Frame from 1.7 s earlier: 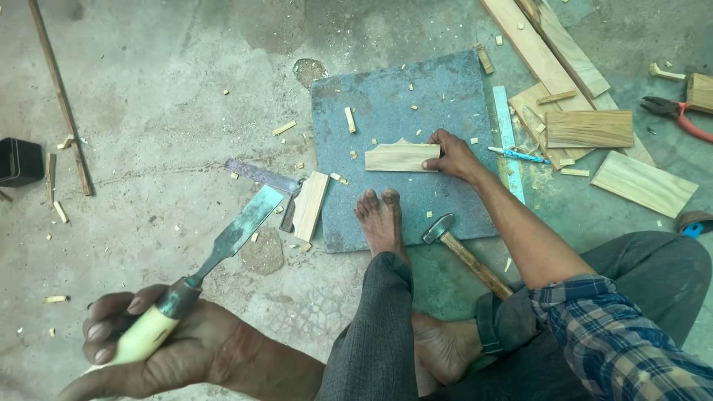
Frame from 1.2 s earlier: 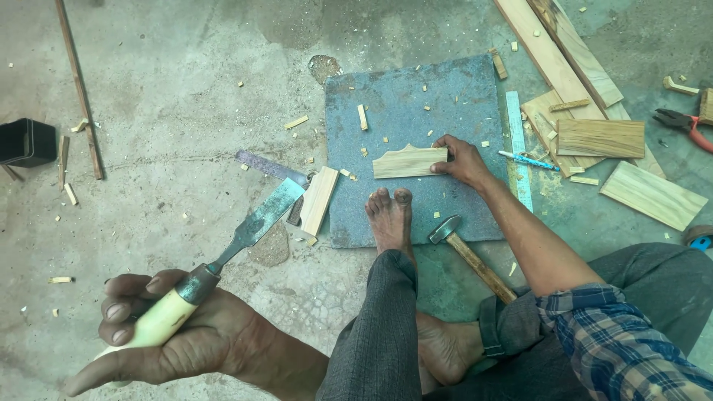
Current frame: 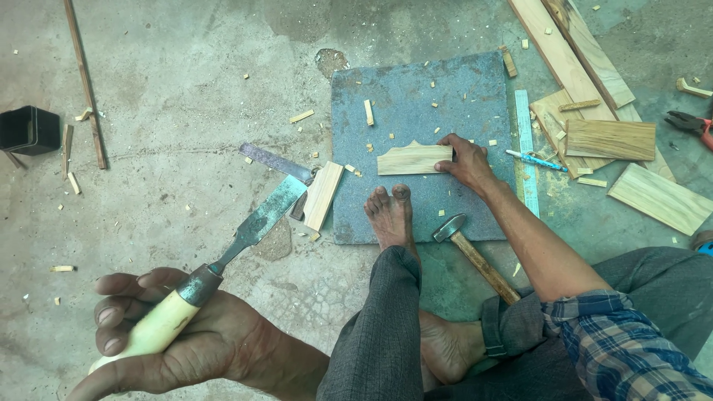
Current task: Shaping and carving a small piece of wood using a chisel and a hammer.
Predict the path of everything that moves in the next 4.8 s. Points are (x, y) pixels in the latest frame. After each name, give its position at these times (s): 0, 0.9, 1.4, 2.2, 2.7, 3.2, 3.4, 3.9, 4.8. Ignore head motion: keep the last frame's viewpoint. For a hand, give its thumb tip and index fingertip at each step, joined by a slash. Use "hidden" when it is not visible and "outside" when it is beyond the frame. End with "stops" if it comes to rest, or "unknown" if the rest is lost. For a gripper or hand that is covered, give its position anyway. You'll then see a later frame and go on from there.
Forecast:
chisel with a cream handle: (202, 284) (200, 296) (202, 299) outside (430, 106) (498, 111) (500, 117) (500, 107) (507, 111)
hammer with a wooden handle: (474, 255) (474, 255) (462, 240) (531, 174) (613, 98) (603, 108) (633, 99) (607, 126) (626, 123)
left hand: outside (83, 400)/(133, 350) (392, 181)/(372, 179) outside (466, 122)/(443, 114) (509, 132)/(510, 114) (510, 140)/(517, 119) (513, 127)/(514, 110) (510, 130)/(517, 115)
right hand: (435, 169)/(441, 149) (435, 164)/(440, 151) (450, 234)/(457, 200) unknown

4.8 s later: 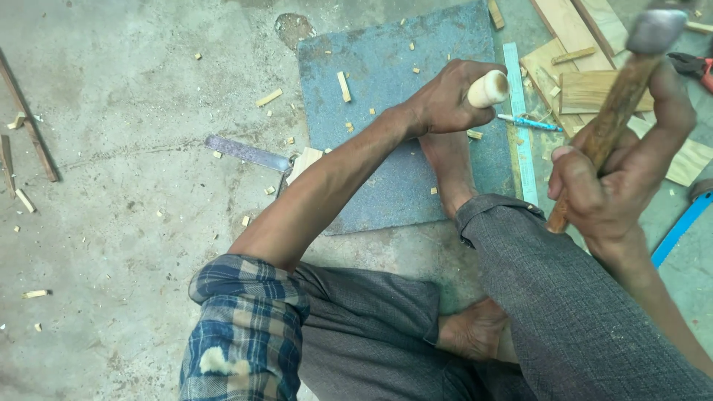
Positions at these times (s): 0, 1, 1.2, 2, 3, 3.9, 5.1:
chisel with a cream handle: (485, 92) (501, 91) (502, 93) (497, 97) (475, 102) (453, 106) (426, 116)
hammer with a wooden handle: (618, 106) (536, 131) (605, 113) (555, 138) (553, 129) (530, 126) (494, 130)
left hand: (489, 115)/(496, 98) (499, 112)/(508, 91) (496, 117)/(506, 100) (491, 120)/(503, 99) (475, 125)/(487, 101) (456, 131)/(458, 114) (437, 140)/(446, 121)
right hand: (560, 148)/(628, 72) (554, 147)/(634, 93) (560, 154)/(612, 91) (547, 159)/(595, 111) (531, 167)/(571, 117) (508, 179)/(522, 124) (487, 180)/(497, 132)

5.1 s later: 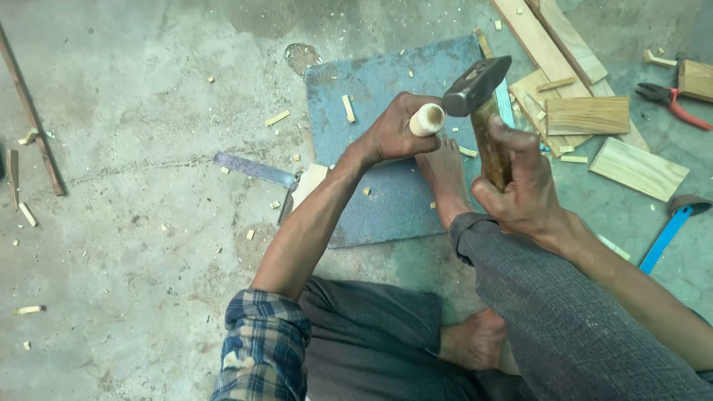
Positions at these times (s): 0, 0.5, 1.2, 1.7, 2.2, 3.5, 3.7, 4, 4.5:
chisel with a cream handle: (426, 121) (412, 122) (406, 126) (299, 181) (252, 218) (239, 236) (240, 236) (244, 237) (202, 331)
hammer with a wooden handle: (488, 128) (472, 136) (475, 130) (518, 167) (507, 163) stops
small wood piece with a carved edge: (396, 156) (396, 156) (396, 156) (396, 156) (401, 154) (392, 145) (391, 148) (392, 150) (381, 129)
left hand: (436, 143)/(443, 126) (427, 145)/(440, 122) (418, 147)/(432, 126) (344, 174)/(321, 179) (198, 221)/(200, 229) (186, 243)/(197, 245) (187, 242)/(197, 244) (193, 244)/(205, 248) (122, 394)/(148, 364)
right hand: (482, 176)/(491, 129) (474, 185)/(480, 135) (471, 188)/(468, 137) (513, 208)/(522, 159) (434, 157)/(430, 133) (419, 140)/(417, 124) (417, 147)/(417, 135) (420, 153)/(416, 135) (448, 129)/(465, 108)

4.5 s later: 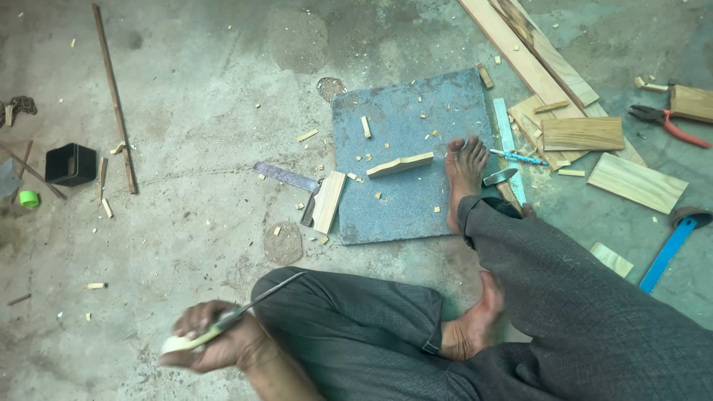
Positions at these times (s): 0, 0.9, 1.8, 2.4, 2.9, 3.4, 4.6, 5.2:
chisel with a cream handle: (228, 320) (206, 268) (316, 149) (354, 122) (366, 120) (367, 126) (380, 144) (366, 149)
hammer with a wooden handle: (509, 195) (501, 243) (430, 188) (459, 224) (423, 123) (194, 108) (240, 133) outside
left hand: (156, 364)/(181, 340) (353, 218)/(342, 185) (295, 159)/(291, 160) (366, 111)/(361, 117) (388, 110)/(382, 119) (387, 116)/(383, 120) (379, 124)/(369, 112) (369, 137)/(369, 143)
right hand: (456, 161)/(471, 145) (524, 274)/(528, 238) (407, 164)/(400, 141) (513, 264)/(494, 233) (502, 185)/(504, 139) (426, 134)/(379, 99) (436, 130)/(385, 113) (365, 130)/(309, 112)

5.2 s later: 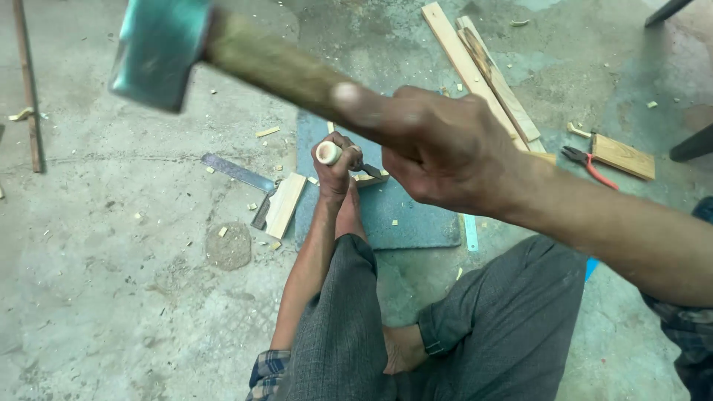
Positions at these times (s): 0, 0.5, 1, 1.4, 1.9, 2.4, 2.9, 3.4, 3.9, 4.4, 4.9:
chisel with a cream handle: (348, 162) (333, 165) (349, 146) (346, 152) (346, 154) (324, 163) (343, 155) (364, 147) (359, 139) (354, 135) (368, 148)
hammer with a wooden handle: hidden hidden (454, 167) (483, 186) (458, 132) (384, 79) (399, 116) (481, 36) (510, 74) (525, 54) (542, 34)
left hand: (353, 150)/(352, 156) (350, 152)/(340, 138) (359, 129)/(354, 137) (344, 138)/(339, 144) (344, 142)/(340, 146) (344, 149)/(343, 148) (354, 146)/(345, 147) (385, 139)/(373, 130) (377, 129)/(365, 134) (376, 129)/(364, 134) (386, 139)/(387, 136)
right hand: (381, 146)/(342, 119) (370, 166)/(361, 146) (438, 241)/(448, 193) (464, 256)/(480, 213) (456, 221)/(477, 164) (391, 168)/(343, 144) (406, 181)/(363, 160) (440, 184)/(414, 138) (467, 204)/(457, 155) (460, 200)/(453, 151) (455, 190)/(451, 141)

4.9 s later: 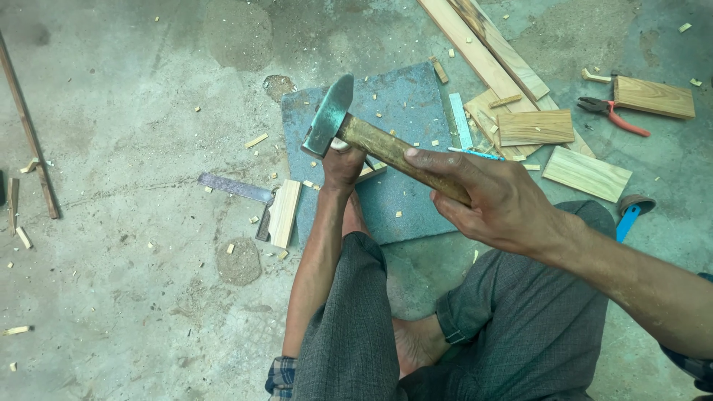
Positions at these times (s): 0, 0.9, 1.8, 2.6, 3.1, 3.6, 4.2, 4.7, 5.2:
chisel with a cream handle: (348, 150) hidden (351, 138) (330, 146) hidden hidden hidden hidden (324, 150)
hammer with a wooden handle: (379, 143) (381, 142) (373, 115) (343, 163) (275, 137) (330, 173) (317, 174) (296, 187) (396, 151)
left hand: (365, 137)/(365, 133) (381, 130)/(368, 128) (368, 122)/(364, 121) (351, 138)/(340, 138) (331, 135)/(323, 133) (322, 152)/(317, 149) (327, 162)/(318, 164) (301, 173)/(298, 175) (341, 139)/(338, 136)
right hand: (432, 201)/(413, 153) (440, 176)/(394, 137) (421, 165)/(385, 131) (410, 177)/(348, 158) (379, 180)/(339, 156) (375, 184)/(320, 167) (366, 185)/(316, 165) (379, 209)/(322, 190) (444, 213)/(441, 162)

